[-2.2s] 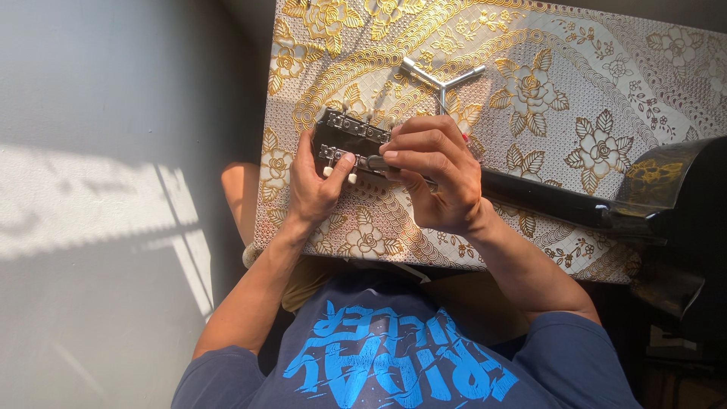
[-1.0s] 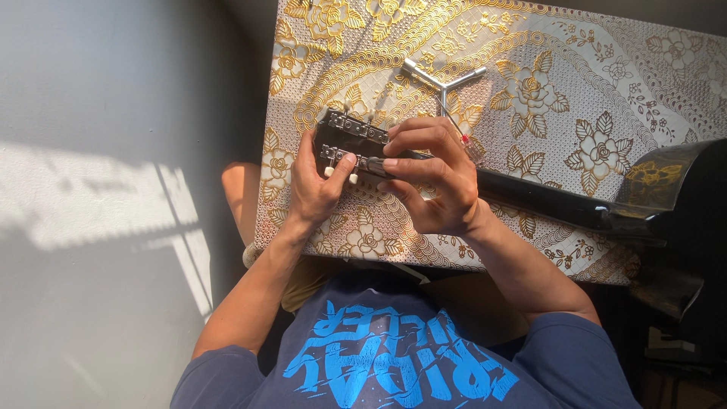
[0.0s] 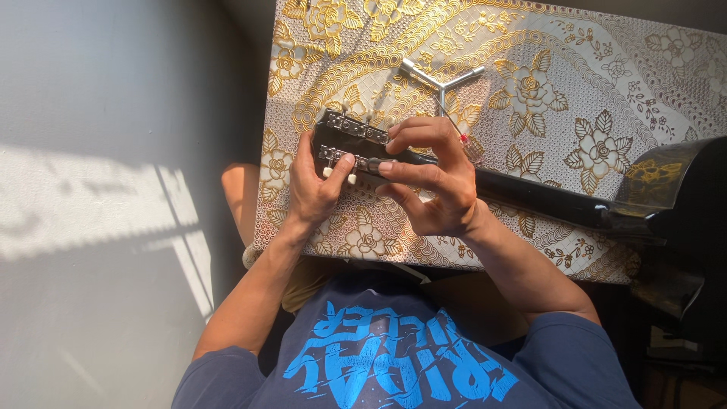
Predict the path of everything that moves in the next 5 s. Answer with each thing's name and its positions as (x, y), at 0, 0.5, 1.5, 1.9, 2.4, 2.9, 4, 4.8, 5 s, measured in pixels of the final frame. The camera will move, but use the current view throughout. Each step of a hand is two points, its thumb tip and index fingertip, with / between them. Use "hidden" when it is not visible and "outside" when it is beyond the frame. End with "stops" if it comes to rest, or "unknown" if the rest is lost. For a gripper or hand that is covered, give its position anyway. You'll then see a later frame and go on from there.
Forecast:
black-handled screwdriver: (376, 166) (375, 165) (391, 155) (480, 99) (498, 120) stops
left hand: (351, 156)/(336, 136) (351, 156)/(336, 135) (362, 161)/(336, 134) (359, 156)/(335, 128) (361, 159)/(338, 136) (346, 179)/(337, 135) (303, 145)/(294, 121) (288, 12)/(275, 2) (288, 20)/(282, 11)
right hand: (379, 185)/(379, 168) (374, 179)/(376, 173) (406, 161)/(398, 150) (475, 107)/(476, 96) (394, 158)/(395, 157) (361, 166)/(363, 168) (393, 129)/(394, 131) (307, 7)/(315, 13) (298, 8)/(307, 10)

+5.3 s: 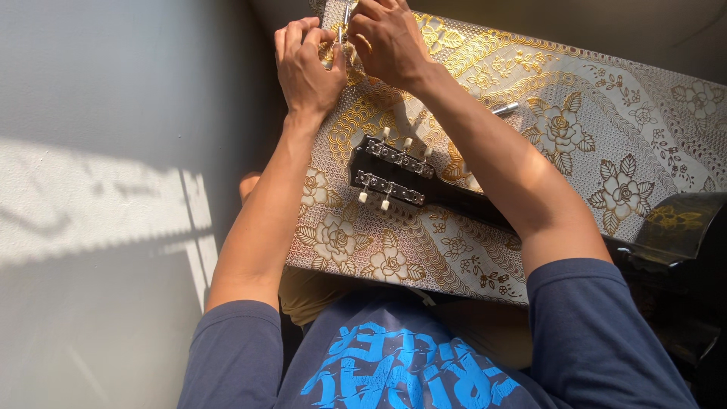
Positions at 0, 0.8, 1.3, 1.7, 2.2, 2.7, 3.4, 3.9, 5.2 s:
black-handled screwdriver: (533, 163) (533, 163) (533, 163) (533, 163) hidden hidden (527, 151) (481, 179) (402, 202)
tuning peg with white knob: (385, 203) (385, 203) (399, 162) (413, 119) (355, 15) (350, 56) stops
left hand: (336, 48)/(330, 40) (382, 191)/(362, 150) (378, 191)/(356, 148) (378, 193)/(353, 151) (377, 197)/(353, 153) (379, 198)/(355, 154) (382, 191)/(365, 149) (364, 180)/(359, 153) (363, 179)/(368, 187)
right hand: (348, 31)/(354, 39) (414, 218)/(414, 207) (387, 206)/(389, 207) (411, 122)/(423, 124) (360, 52)/(366, 62) (365, 58)/(368, 56) (508, 154)/(518, 140) (470, 179)/(497, 157) (387, 201)/(405, 187)

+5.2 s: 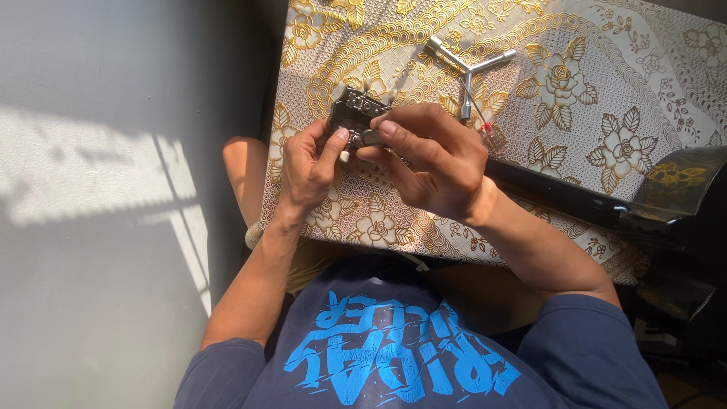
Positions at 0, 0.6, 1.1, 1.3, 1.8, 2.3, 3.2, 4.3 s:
right hand: (366, 150)/(382, 130) (366, 146)/(371, 136) (395, 110)/(382, 166) (390, 109)/(382, 167) (385, 118)/(394, 113) (378, 153)/(379, 136) (387, 143)/(387, 143) (372, 150)/(389, 126)

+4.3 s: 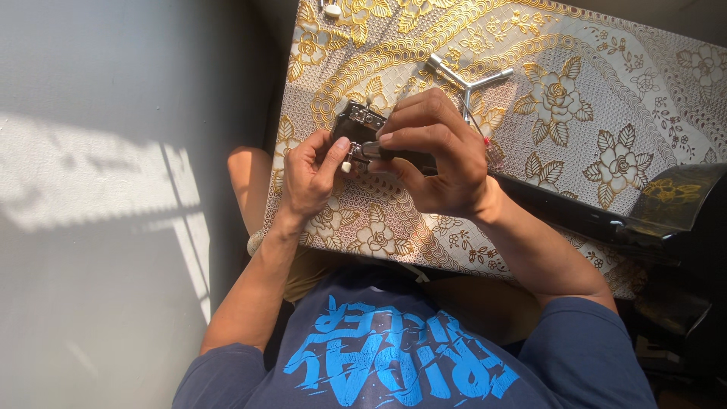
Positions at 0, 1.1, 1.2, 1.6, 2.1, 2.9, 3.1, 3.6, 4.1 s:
left hand: (346, 141)/(347, 156) (349, 138)/(345, 153) (350, 136)/(346, 153) (349, 135)/(343, 151) (346, 134)/(341, 91) (360, 159)/(363, 117) stops
right hand: (371, 163)/(387, 142) (388, 160)/(384, 153) (372, 169)/(381, 158) (386, 170)/(378, 166) (377, 167)/(380, 155) (390, 157)/(380, 147) (376, 154)/(375, 151) (388, 153)/(387, 144) (389, 155)/(388, 146)

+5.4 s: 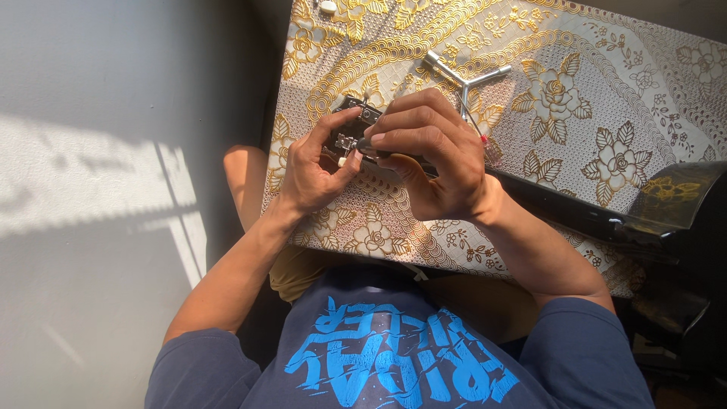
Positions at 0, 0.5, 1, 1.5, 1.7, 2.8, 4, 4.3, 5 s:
right hand: (381, 154)/(377, 144) (381, 149)/(380, 144) (378, 151)/(374, 144) (377, 155)/(373, 145) (367, 164)/(371, 150) (371, 165)/(377, 151) (381, 153)/(378, 150) (365, 167)/(376, 153) (377, 158)/(373, 148)

